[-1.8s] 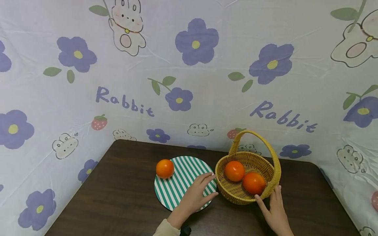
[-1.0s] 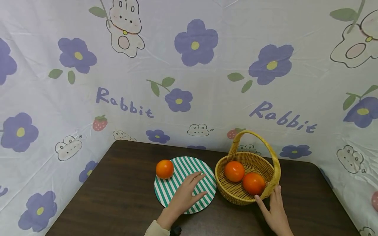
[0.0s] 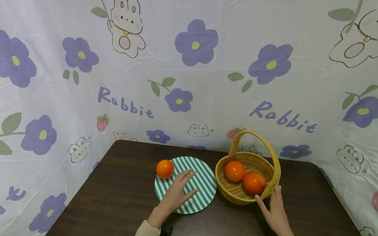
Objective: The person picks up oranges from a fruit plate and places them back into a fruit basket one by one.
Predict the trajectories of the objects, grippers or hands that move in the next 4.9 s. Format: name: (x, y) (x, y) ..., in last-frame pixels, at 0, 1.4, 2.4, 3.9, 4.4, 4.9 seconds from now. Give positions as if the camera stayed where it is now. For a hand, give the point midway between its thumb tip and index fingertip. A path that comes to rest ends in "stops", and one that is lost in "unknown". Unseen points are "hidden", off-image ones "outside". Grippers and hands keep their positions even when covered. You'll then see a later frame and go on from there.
orange: (165, 169) (165, 169) (165, 169) (166, 169) (167, 171) (177, 171)
left hand: (198, 176) (182, 167) (173, 164) (172, 163) (174, 164) (183, 165)

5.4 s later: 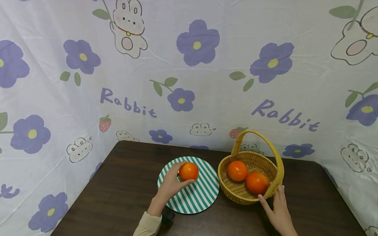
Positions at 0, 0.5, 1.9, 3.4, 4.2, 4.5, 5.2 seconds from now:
orange: (188, 172) (194, 173) (212, 171) (231, 176) (235, 181) stops
left hand: (194, 166) (198, 166) (215, 165) (233, 169) (237, 174) stops

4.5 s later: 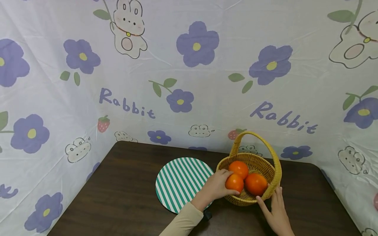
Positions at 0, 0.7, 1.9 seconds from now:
left hand: (235, 177) (235, 177) (226, 180)
right hand: (261, 182) (260, 182) (259, 192)

